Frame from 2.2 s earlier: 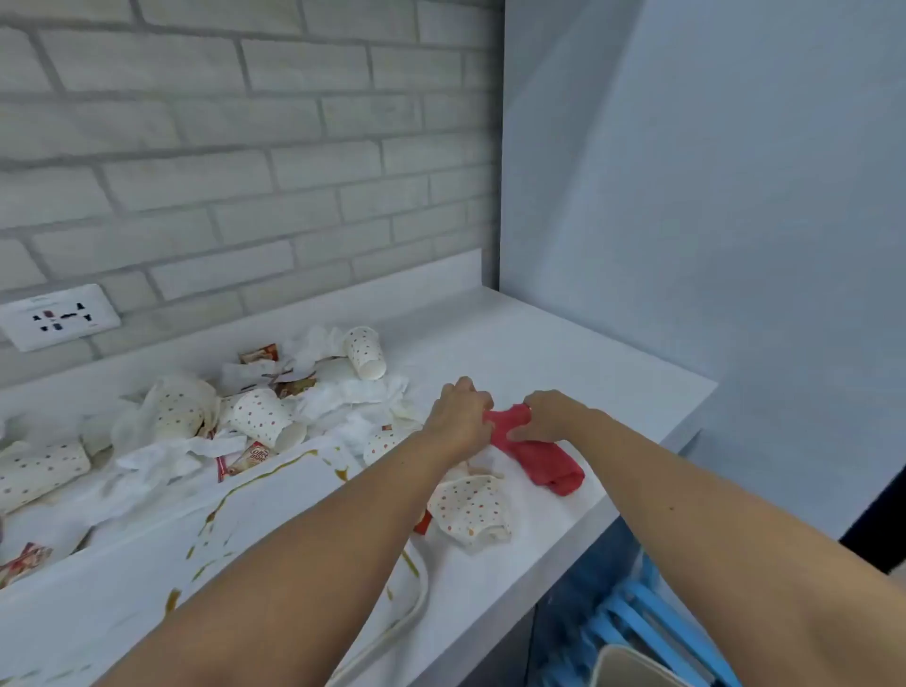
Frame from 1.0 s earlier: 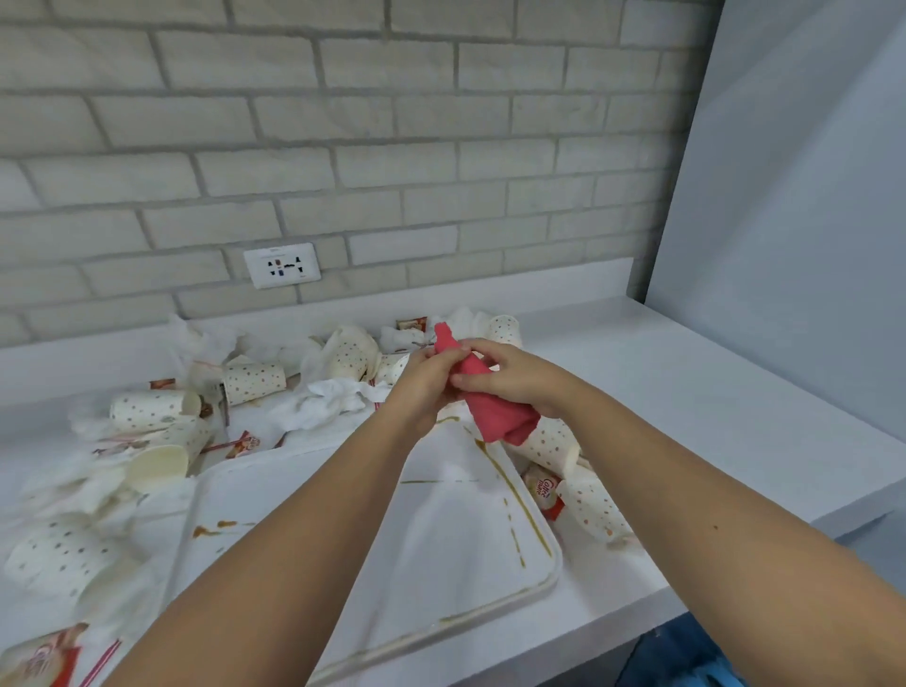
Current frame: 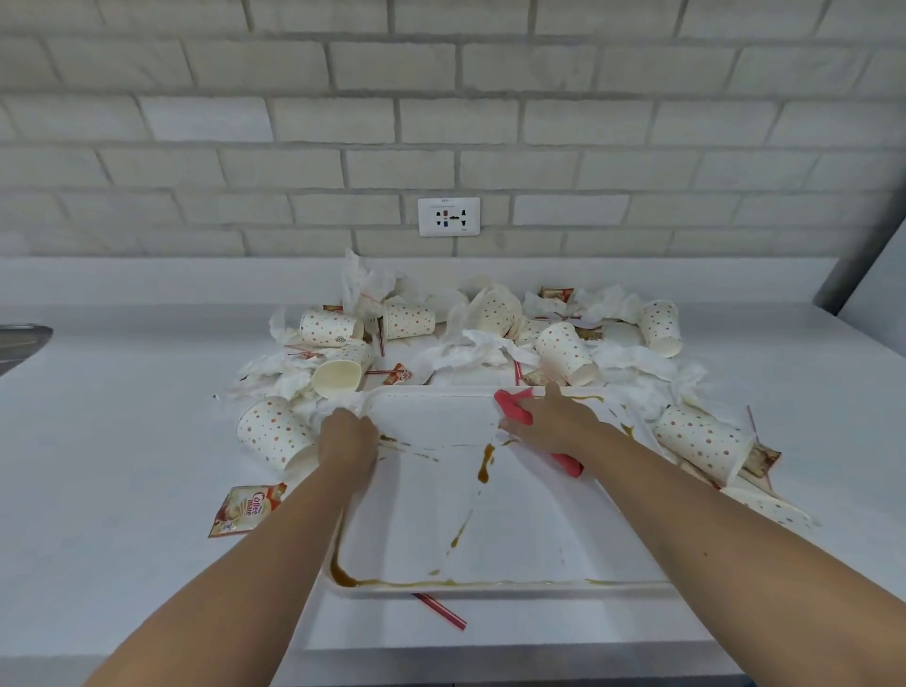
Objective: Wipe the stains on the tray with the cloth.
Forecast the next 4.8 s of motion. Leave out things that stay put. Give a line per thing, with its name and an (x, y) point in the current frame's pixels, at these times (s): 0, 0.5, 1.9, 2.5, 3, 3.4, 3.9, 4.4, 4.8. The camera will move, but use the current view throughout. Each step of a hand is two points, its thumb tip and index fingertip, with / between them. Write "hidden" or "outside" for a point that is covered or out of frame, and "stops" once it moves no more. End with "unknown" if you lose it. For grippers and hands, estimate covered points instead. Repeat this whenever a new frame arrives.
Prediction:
red cloth: (531, 425) (499, 420) (474, 433) (434, 434) (384, 462) (379, 407) (461, 405) (433, 418) (372, 482)
white plastic tray: (503, 489) (505, 485) (508, 481) (503, 478) (509, 473) stops
left hand: (358, 419)/(356, 433) (356, 412)/(374, 406) (360, 411)/(368, 394) (360, 414)/(371, 395) (355, 415)/(369, 396) (352, 409)/(372, 397) (353, 411)/(371, 403) (352, 410)/(368, 408) (356, 414)/(365, 399)
right hand: (504, 416)/(512, 400) (489, 418)/(490, 416) (464, 425)/(446, 416) (419, 420)/(404, 412) (387, 477)/(366, 471) (385, 412)/(379, 411) (437, 383)/(439, 381) (409, 412)/(407, 409) (372, 502)/(355, 501)

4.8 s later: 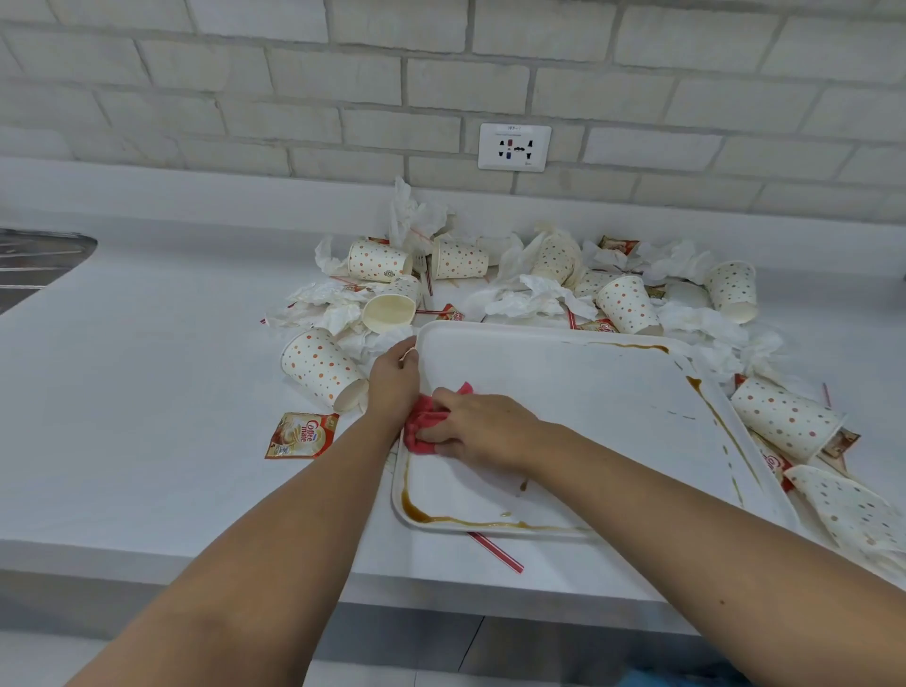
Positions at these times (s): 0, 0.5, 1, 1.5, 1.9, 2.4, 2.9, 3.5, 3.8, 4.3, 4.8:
red cloth: (429, 422) (437, 436) (476, 485) (475, 493) (506, 499) (443, 455) (467, 429) (484, 403) (486, 382) (515, 397) (542, 405)
left hand: (410, 352)/(417, 338) (411, 357)/(431, 349) (414, 358)/(417, 343) (414, 359)/(423, 345) (411, 355)/(413, 339) (412, 357)/(423, 343) (411, 357)/(421, 341) (412, 359)/(420, 343) (411, 358)/(420, 344) (411, 359)/(422, 347) (428, 348)/(424, 328)
right hand: (429, 442)/(409, 438) (444, 445)/(416, 439) (481, 475)/(452, 493) (479, 505)/(454, 514) (505, 507)/(475, 508) (433, 451)/(409, 447) (478, 452)/(453, 435) (477, 416)/(457, 396) (493, 371)/(481, 361) (505, 390)/(497, 366) (619, 349)/(605, 339)

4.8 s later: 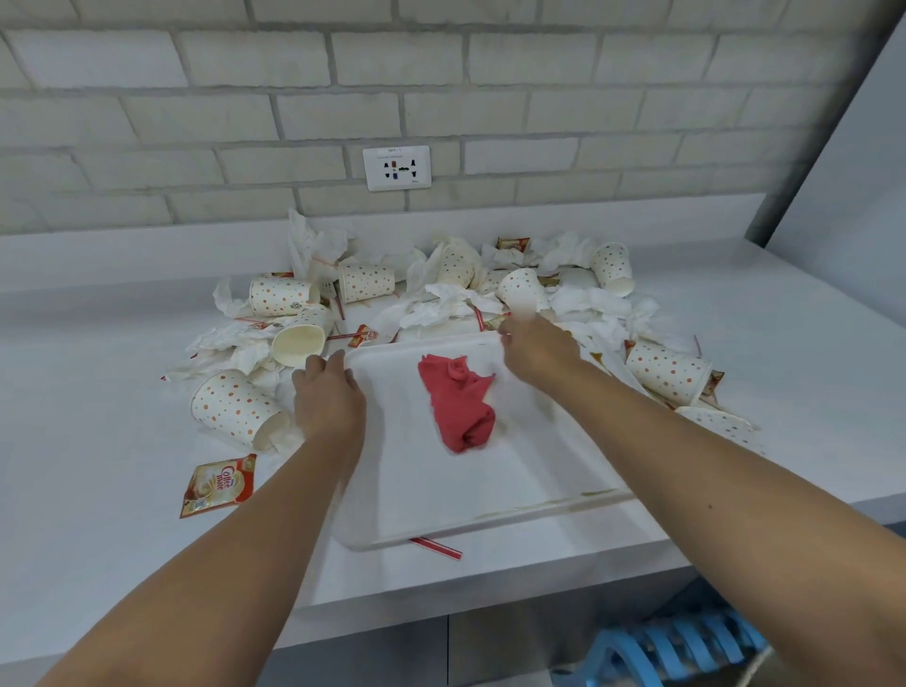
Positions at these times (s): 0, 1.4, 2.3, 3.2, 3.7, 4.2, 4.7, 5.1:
red cloth: (459, 402) (501, 373) (542, 362) (563, 369) (553, 370) (556, 374) (580, 369) (573, 413)
white plastic tray: (488, 432) (463, 423) (464, 418) (463, 424) (457, 426) stops
left hand: (340, 370)/(335, 352) (527, 355)/(508, 360) (554, 351)/(567, 351) (557, 355)/(591, 349) (557, 352)/(560, 345) (553, 357)/(559, 355) (585, 363)/(580, 352) (567, 397)/(600, 389)
right hand: (514, 337)/(504, 331) (629, 385)/(610, 372) (633, 383)/(617, 376) (630, 384)/(604, 367) (624, 385)/(603, 369) (624, 383)/(608, 384) (617, 381)/(602, 377) (615, 379)/(605, 387)

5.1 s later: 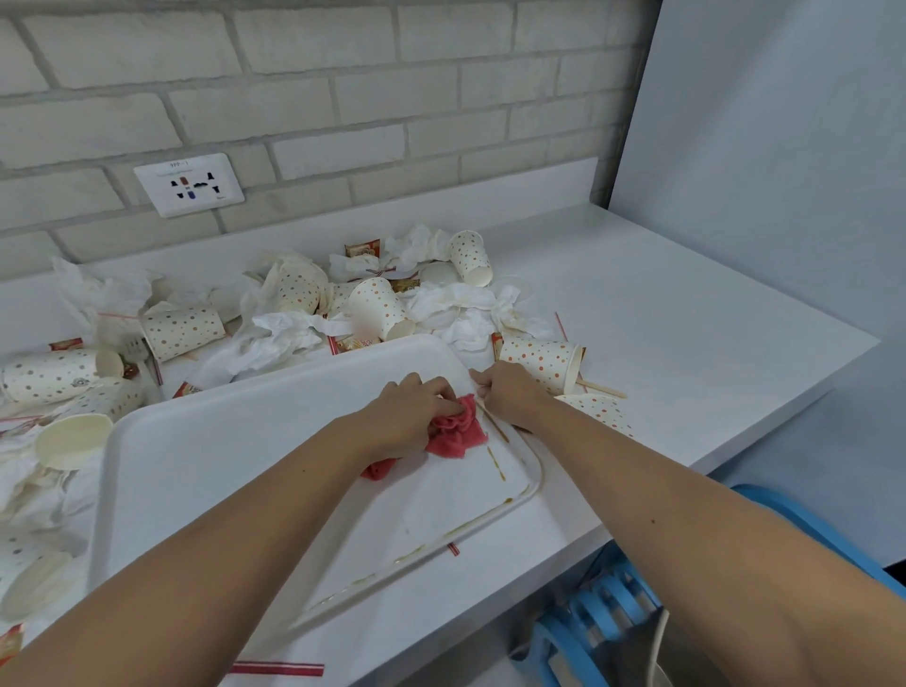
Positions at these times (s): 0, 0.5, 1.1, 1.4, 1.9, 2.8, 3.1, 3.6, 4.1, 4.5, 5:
red cloth: (446, 432) (477, 442) (486, 451) (468, 480) (484, 474) (437, 499) (431, 454) (394, 448) (375, 459) (369, 458) (487, 461)
white plastic tray: (314, 482) (311, 482) (309, 480) (309, 480) (309, 485) (317, 483) (326, 478) (339, 478) (325, 491) (323, 488) (330, 476)
left hand: (433, 420)/(468, 399) (473, 424)/(492, 412) (491, 436)/(502, 423) (453, 459)/(504, 454) (497, 464)/(540, 451) (412, 483)/(474, 484) (400, 448)/(456, 427) (264, 418)/(272, 418) (140, 514)/(143, 482) (110, 516)/(126, 523) (96, 471)/(109, 473)
right hand: (482, 383)/(477, 392) (488, 391)/(478, 393) (485, 388)/(478, 390) (483, 385)/(476, 382) (483, 384)/(472, 374) (483, 385)/(474, 375) (485, 385)/(475, 378) (456, 367)/(441, 353) (380, 470)/(355, 463) (371, 473)/(342, 455) (452, 445)/(433, 480)

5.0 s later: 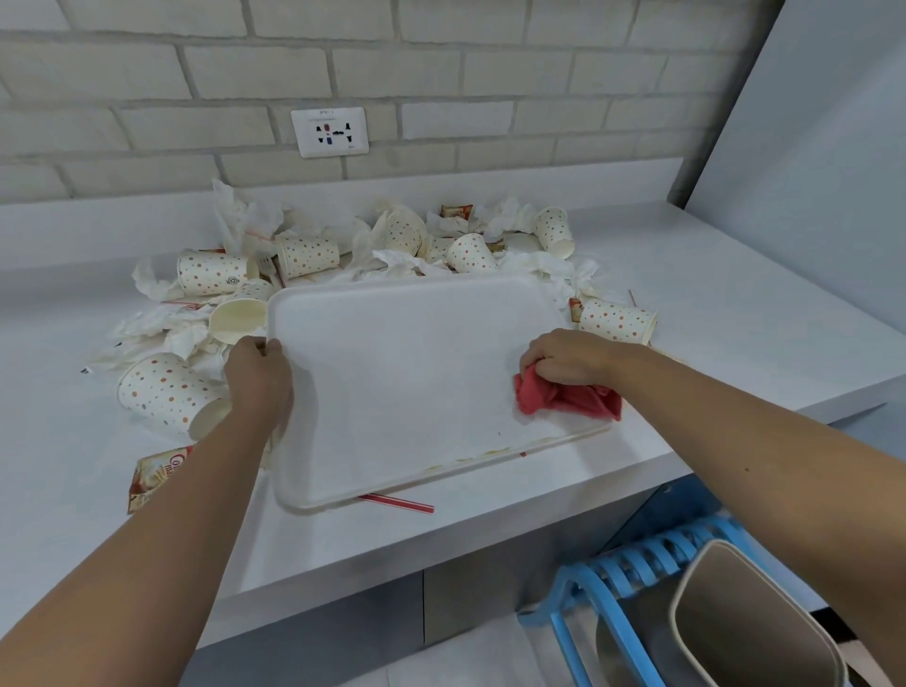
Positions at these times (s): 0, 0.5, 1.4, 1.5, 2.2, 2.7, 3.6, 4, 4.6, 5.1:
red cloth: (563, 395) (542, 442) (468, 466) (502, 454) (599, 408) (611, 439) (320, 450) (320, 352) (318, 282) (313, 185)
white plastic tray: (429, 385) (426, 371) (422, 360) (426, 362) (427, 358) (427, 359) (439, 299) (442, 311) (445, 273) (464, 243)
left hand: (265, 340)/(267, 347) (262, 327)/(265, 333) (248, 320)/(258, 326) (251, 321)/(262, 326) (259, 310)/(267, 310) (261, 302)/(283, 336) (233, 285)/(264, 291) (237, 262)/(280, 271) (237, 205)/(284, 207) (262, 135)/(310, 162)
right hand: (544, 370)/(527, 392) (499, 424)/(512, 430) (427, 447)/(447, 440) (458, 436)/(478, 426) (595, 362)/(591, 365) (584, 426)/(583, 411) (294, 438)/(300, 427) (293, 307)/(292, 287) (280, 280)/(270, 227) (283, 154)/(271, 97)

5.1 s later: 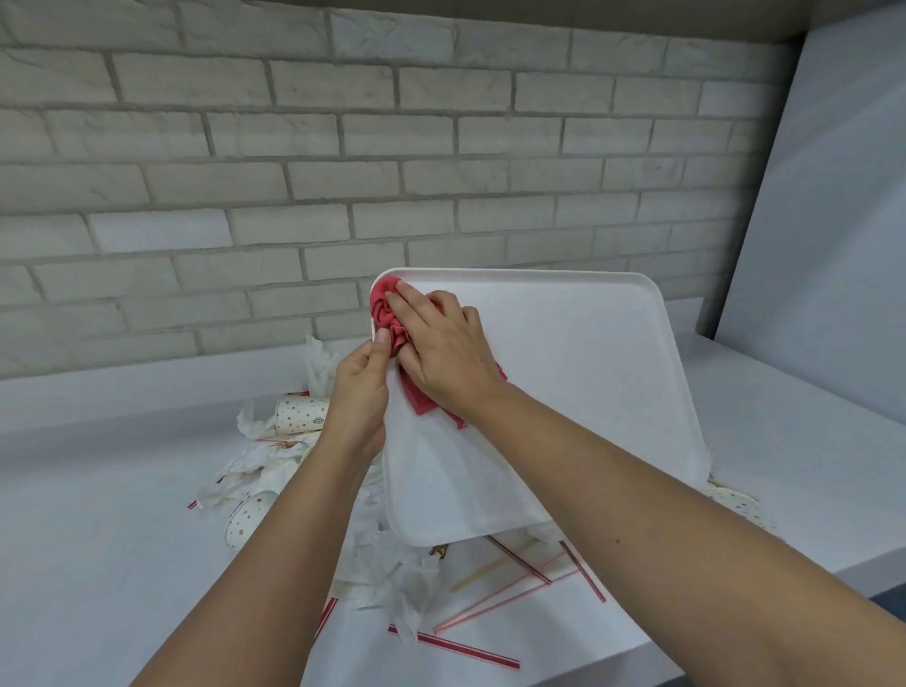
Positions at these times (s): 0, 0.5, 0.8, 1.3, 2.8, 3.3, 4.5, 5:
red cloth: (411, 351) (526, 334) (616, 329) (750, 320) (799, 477) (757, 478) (871, 429) (775, 453)
white plastic tray: (538, 397) (610, 397) (650, 392) (663, 382) (718, 355) (729, 332) (695, 332) (730, 301)
left hand: (389, 326)/(419, 341) (458, 325)/(485, 349) (496, 318)/(524, 337) (525, 318)/(552, 331) (605, 303)/(626, 323) (611, 305)/(630, 338) (597, 307)/(617, 322) (625, 315)/(646, 318)
right hand: (404, 338)/(391, 297) (535, 314)/(523, 287) (626, 304)/(619, 276) (768, 284)/(767, 277) (775, 447)/(765, 425) (735, 437)/(713, 421) (882, 408)/(871, 393) (741, 407)/(727, 404)

